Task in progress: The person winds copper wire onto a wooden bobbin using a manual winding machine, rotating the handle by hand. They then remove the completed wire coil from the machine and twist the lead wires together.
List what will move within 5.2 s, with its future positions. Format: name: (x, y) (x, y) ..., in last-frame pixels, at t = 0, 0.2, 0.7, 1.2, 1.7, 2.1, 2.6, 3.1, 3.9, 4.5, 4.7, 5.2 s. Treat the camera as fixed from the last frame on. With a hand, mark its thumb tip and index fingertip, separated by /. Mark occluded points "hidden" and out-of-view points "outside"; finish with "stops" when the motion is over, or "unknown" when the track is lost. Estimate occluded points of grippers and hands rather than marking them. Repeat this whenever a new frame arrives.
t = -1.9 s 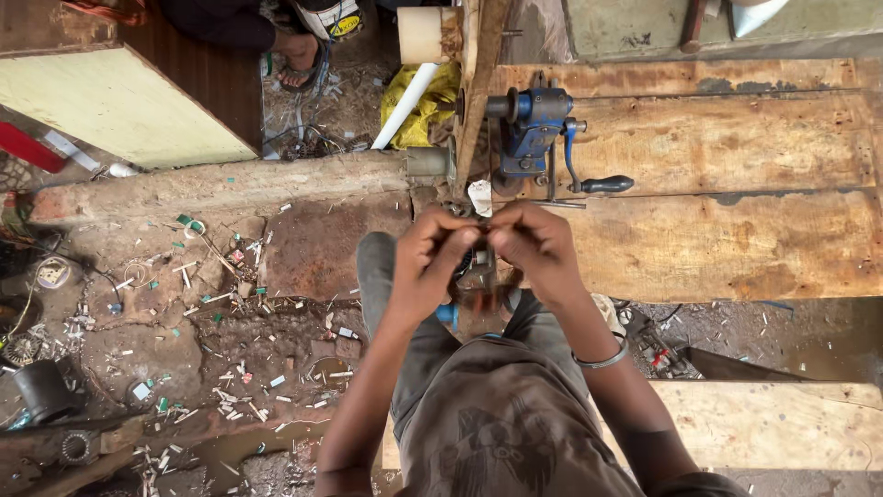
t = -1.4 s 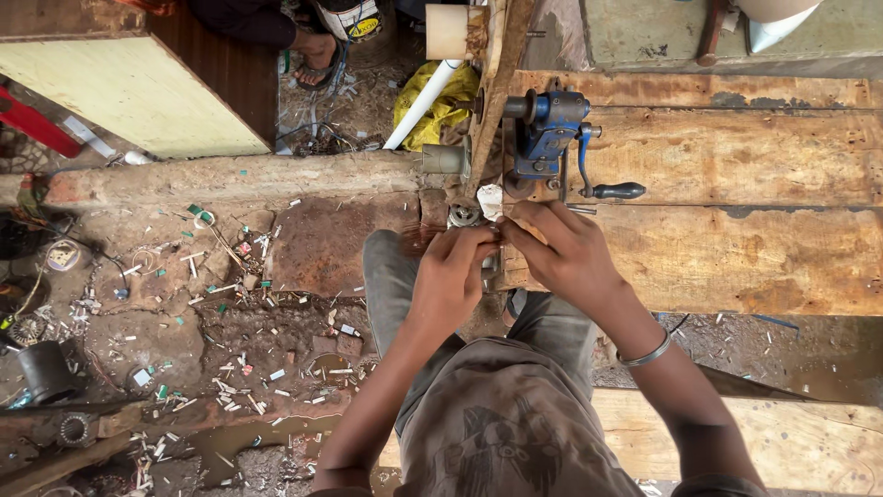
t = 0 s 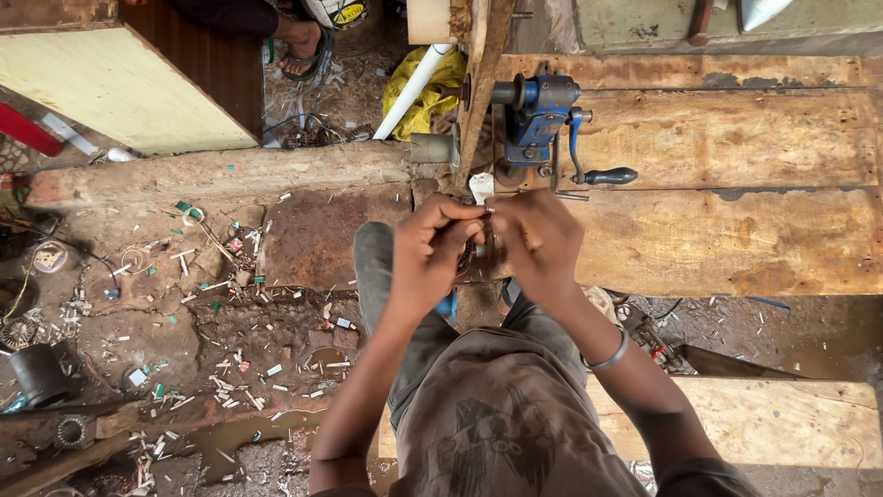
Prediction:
oval copper wire coil: (480, 237) (488, 244) (493, 244) (674, 257) (699, 155) stops
blue crank handle with black grip: (604, 175) (604, 175) (604, 175) (604, 175) (604, 175) (604, 175) (609, 167) (593, 156) (628, 47) (592, 57) (590, 106) (590, 177)
left hand: (474, 221)/(479, 213) (476, 227)/(485, 221) (460, 231)/(470, 225) (448, 207)/(456, 176) (543, 313)/(527, 225) (483, 275)/(427, 173) (441, 165)/(449, 164) (441, 254)/(452, 273) (451, 253)/(458, 276) stops
right hand: (501, 209)/(500, 200) (505, 219)/(515, 218) (517, 231)/(503, 252) (701, 245)/(686, 274) (586, 248)/(597, 228) (579, 235)/(589, 215) (579, 166)/(583, 127) (587, 162)/(582, 128) (623, 18)/(620, 28) (593, 63)/(600, 59) (584, 108)/(585, 97) (597, 190)/(592, 178)

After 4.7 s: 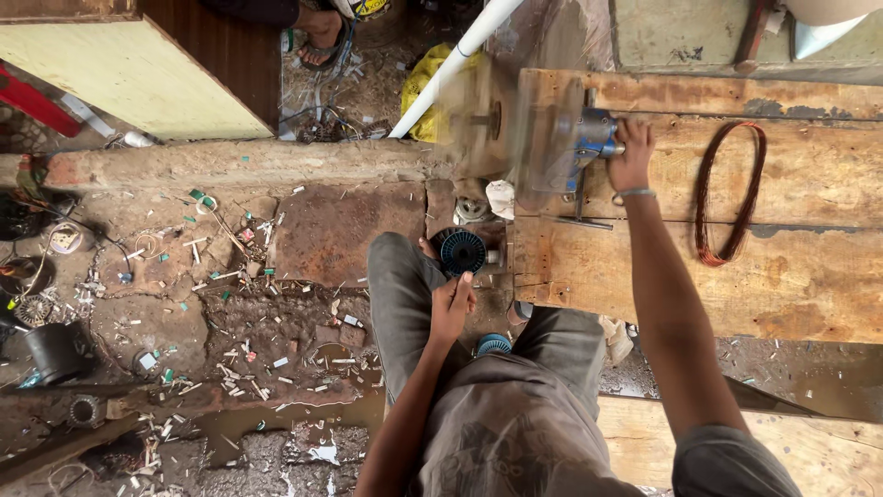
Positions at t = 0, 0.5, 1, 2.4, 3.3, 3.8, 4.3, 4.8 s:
blue crank handle with black grip: (620, 141) (616, 229) (683, 155) (647, 236) (619, 92) (601, 196) (645, 243) (689, 109)
wooden winding arm with two bobbins: (508, 124) (496, 145) (505, 131) (501, 157) (505, 118) (501, 134) (500, 178) (504, 129)
left hand: (467, 275)/(471, 300) (461, 275)/(466, 301) (464, 280)/(467, 304) (460, 278)/(466, 305) (465, 280)/(454, 307) (464, 279)/(459, 306) stops
right hand: (611, 132)/(612, 120) (620, 221)/(615, 209) (694, 140)/(687, 131) (648, 216)/(641, 211) (618, 101)/(618, 87) (608, 197)/(602, 185) (642, 211)/(640, 207) (688, 97)/(685, 81)

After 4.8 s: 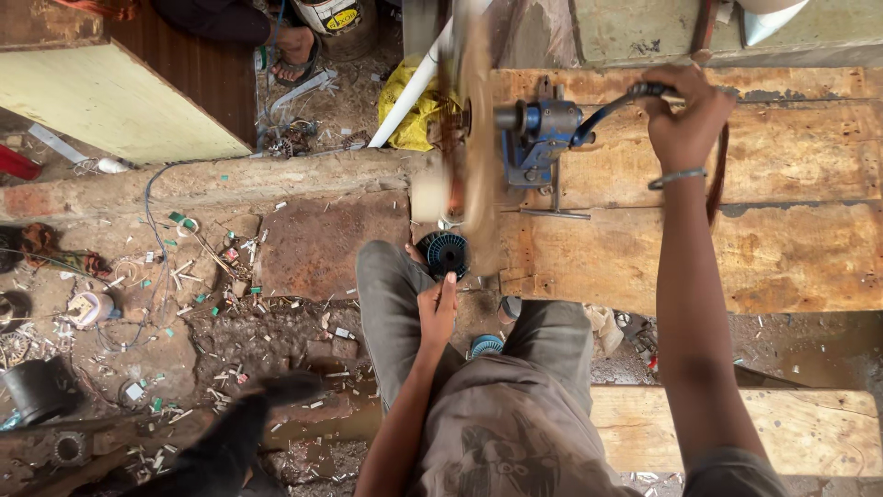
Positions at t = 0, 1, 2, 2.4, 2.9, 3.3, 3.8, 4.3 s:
blue crank handle with black grip: (646, 91) (585, 183) (627, 62) (595, 130) (600, 205) (649, 149) (618, 66) (583, 171)
copper wire winding: (453, 138) (450, 127) (456, 140) (458, 144) (459, 146) (449, 115) (453, 116) (450, 126)
right hand: (652, 85)/(647, 71) (593, 194)/(582, 182) (626, 70)/(628, 45) (591, 112)/(583, 108) (602, 213)/(599, 202) (659, 153)/(653, 142) (621, 72)/(613, 51) (583, 174)/(584, 165)

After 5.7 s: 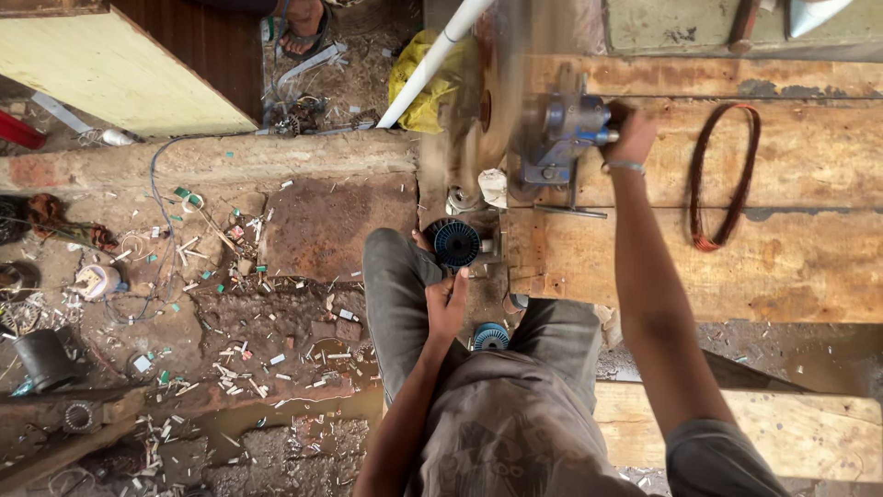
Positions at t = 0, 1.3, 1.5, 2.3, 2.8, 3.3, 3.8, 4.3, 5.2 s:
blue crank handle with black grip: (615, 117) (644, 55) (620, 111) (674, 208) (655, 56) (608, 167) (654, 232) (674, 57) (627, 239)
right hand: (607, 118)/(602, 107) (637, 68)/(638, 52) (634, 86)/(610, 98) (671, 180)/(669, 171) (641, 69)/(645, 50) (598, 167)/(595, 158) (648, 205)/(650, 193) (659, 67)/(672, 50) (619, 216)/(620, 207)

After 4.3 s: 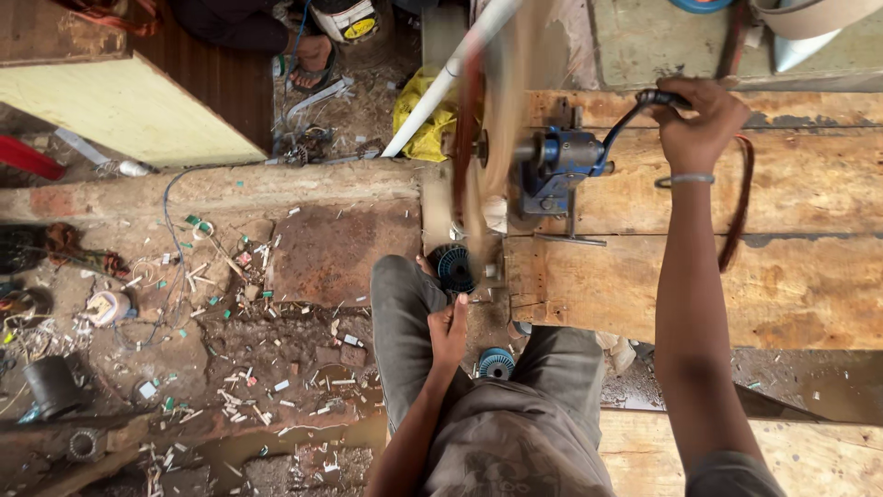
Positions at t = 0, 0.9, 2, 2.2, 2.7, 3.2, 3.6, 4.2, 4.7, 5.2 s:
blue crank handle with black grip: (658, 98) (622, 266) (607, 161) (601, 201) (630, 282) stops
wooden winding arm with two bobbins: (493, 148) (490, 146) (497, 153) (499, 148) (492, 158) (488, 182) (491, 189) (466, 192) hidden hidden
copper wire winding: (466, 135) (463, 131) (474, 137) (476, 138) (466, 159) (463, 159) (473, 186) hidden hidden hidden
left hand: (463, 299)/(459, 331) (463, 301)/(457, 329) (458, 288)/(461, 322) (463, 282)/(462, 315) (450, 282)/(469, 309) (454, 273)/(459, 313) (471, 198)/(491, 176) (469, 173)/(476, 154) (434, 161)/(443, 128) (423, 181)/(451, 148)
right hand: (649, 102)/(661, 86) (617, 241)/(619, 233) (598, 156)/(599, 146) (601, 196)/(602, 190) (537, 272)/(535, 251) (533, 241)/(526, 230) (552, 177)/(539, 183) (480, 196)/(470, 153) (486, 163)/(490, 165) (472, 166)/(484, 172)

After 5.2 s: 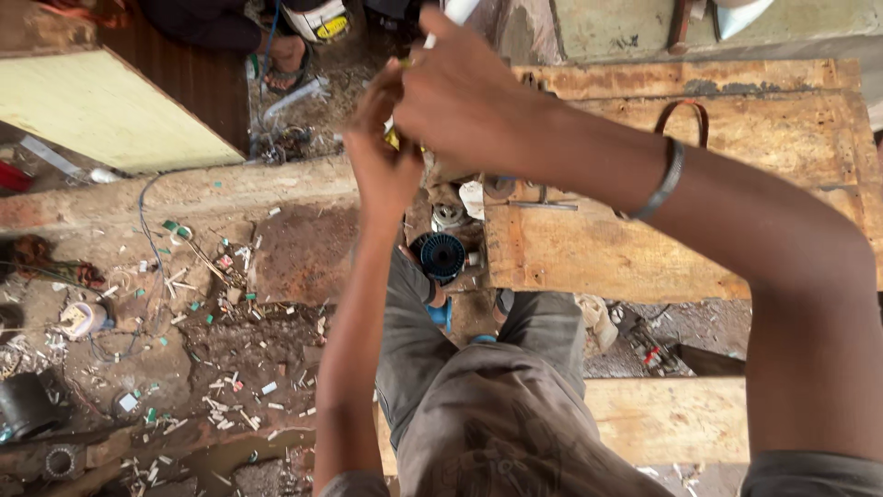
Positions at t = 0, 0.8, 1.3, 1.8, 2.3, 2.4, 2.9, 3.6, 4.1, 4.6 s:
wooden winding arm with two bobbins: hidden hidden (464, 119) (454, 124) (454, 124) (454, 124) (454, 124) (453, 77) (473, 52) (465, 49)
copper wire winding: hidden hidden (450, 127) (448, 127) (446, 128) (446, 128) (446, 128) (443, 88) (442, 84) (420, 87)
left hand: (401, 129)/(425, 92) (415, 138)/(412, 101) (451, 156)/(446, 157) (425, 148)/(423, 204) (465, 224)/(467, 214) (430, 180)/(436, 177) (428, 155)/(424, 158) (398, 3)/(437, 56) (475, 25)/(452, 37) (460, 8)/(442, 27)
right hand: (446, 107)/(457, 112) (455, 103)/(465, 108) (542, 243)/(546, 244) (441, 383)/(435, 375) (550, 175)/(574, 156) (535, 127)/(543, 120) (504, 157)/(503, 148) (422, 190)/(453, 115) (416, 183)/(450, 106) (437, 169)/(445, 139)

